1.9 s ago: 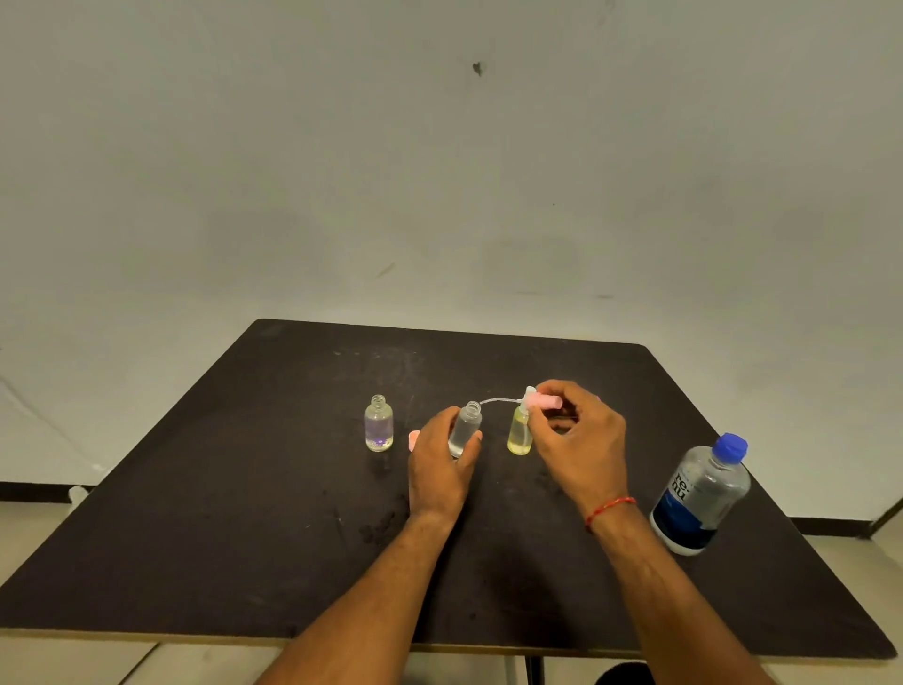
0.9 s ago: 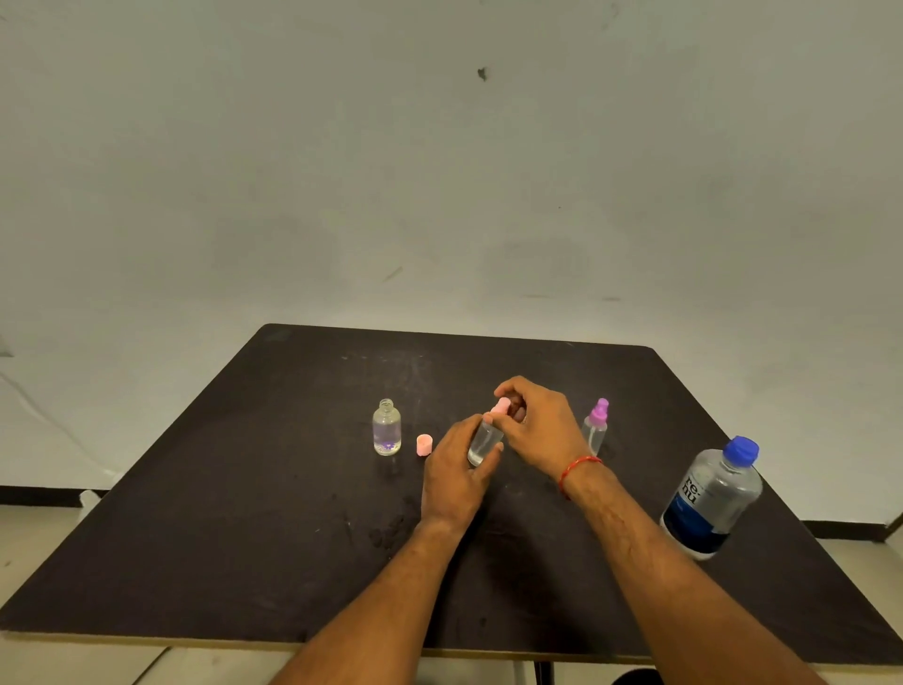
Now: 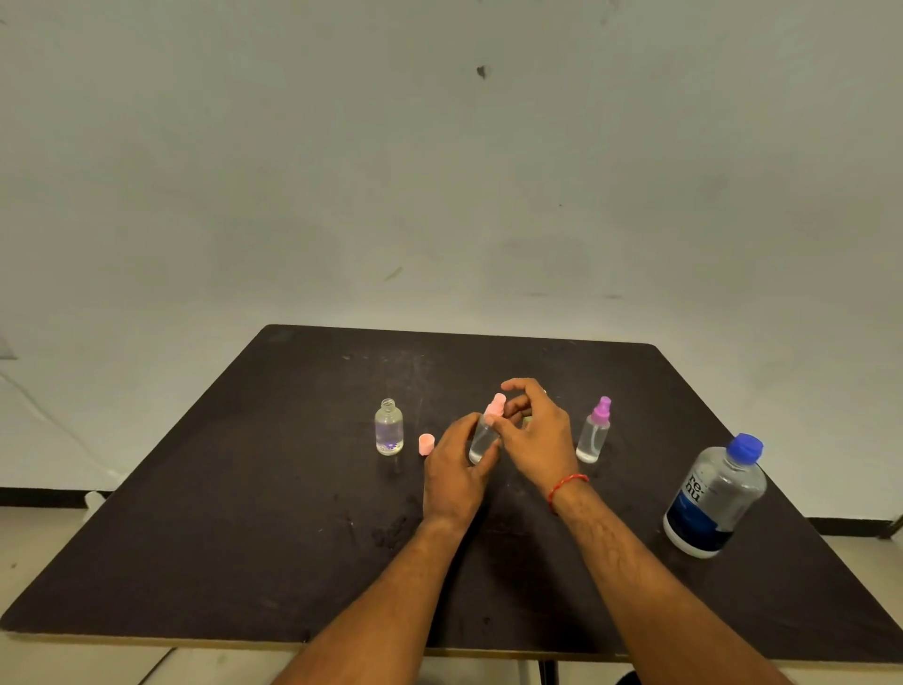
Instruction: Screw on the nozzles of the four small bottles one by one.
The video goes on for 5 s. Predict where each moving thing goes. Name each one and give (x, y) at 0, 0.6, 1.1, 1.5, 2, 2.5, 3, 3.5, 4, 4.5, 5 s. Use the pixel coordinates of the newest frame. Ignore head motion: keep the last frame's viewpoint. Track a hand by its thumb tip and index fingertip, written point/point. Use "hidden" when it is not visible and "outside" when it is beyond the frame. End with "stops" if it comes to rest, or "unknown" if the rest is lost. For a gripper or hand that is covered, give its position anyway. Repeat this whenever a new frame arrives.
pink spray nozzle with tube: (495, 407) (495, 406) (494, 408) (493, 407) (492, 406) (496, 410) (484, 415) (476, 411) (481, 395) stops
small slim clear bottle: (481, 439) (482, 440) (481, 440) (480, 440) (480, 438) (484, 439) (474, 440) (474, 433) (474, 426) (471, 428) (474, 421)
left hand: (499, 440)/(490, 426) (499, 442)/(491, 420) (499, 441)/(494, 426) (497, 439)/(490, 422) (498, 438)/(493, 422) (500, 440)/(491, 422) (484, 442)/(483, 431) (479, 428)/(476, 435) (480, 440)/(481, 417) (474, 439)/(471, 418) (404, 437)/(402, 429)
right hand: (488, 416)/(501, 386) (483, 413)/(501, 380) (484, 419)/(497, 381) (480, 419)/(498, 384) (487, 418)/(494, 391) (490, 421)/(484, 406) (477, 416)/(478, 410) (469, 413)/(470, 411) (476, 401)/(478, 389) (478, 404)/(484, 388) (464, 448)/(471, 426)

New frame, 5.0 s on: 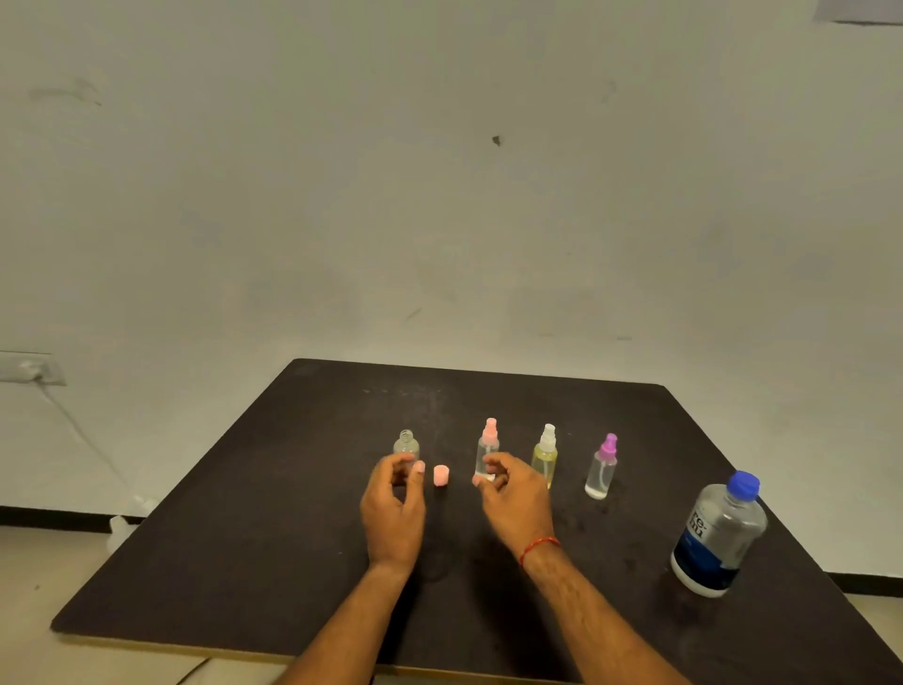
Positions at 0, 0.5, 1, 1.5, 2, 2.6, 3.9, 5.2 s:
small pink cap: (440, 475) (440, 475) (426, 434) (420, 431) (417, 435) stops
left hand: (419, 467)/(417, 459) (422, 463)/(388, 434) (421, 467)/(412, 450) stops
right hand: (476, 479)/(482, 458) (439, 474)/(440, 446) (426, 433)/(435, 433) (417, 431)/(415, 424) (416, 444)/(413, 424) (407, 443)/(417, 402) (421, 443)/(413, 413) (412, 441)/(410, 420)

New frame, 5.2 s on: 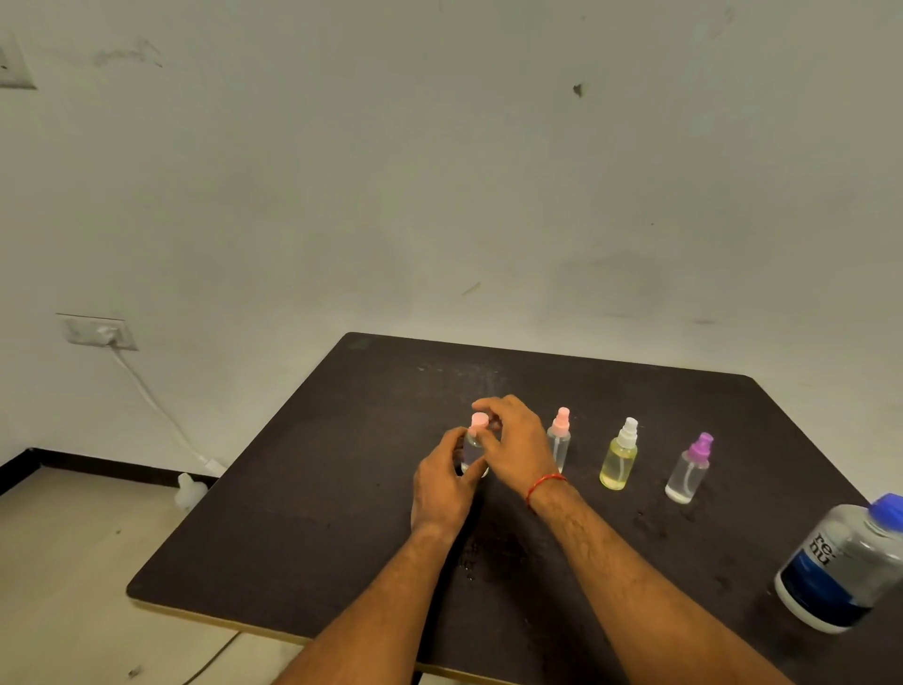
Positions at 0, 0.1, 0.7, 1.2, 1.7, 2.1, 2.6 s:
left hand: (489, 456)/(479, 436) (489, 455)/(479, 436) (490, 456)/(481, 436) (490, 455)/(479, 433) (491, 455)/(482, 436) (494, 456)/(481, 426) (486, 457)/(492, 451)
right hand: (477, 426)/(475, 404) (473, 426)/(476, 399) (480, 429)/(480, 398) (477, 428)/(477, 401) (485, 431)/(473, 417) (481, 431)/(470, 417) (484, 440)/(477, 433)

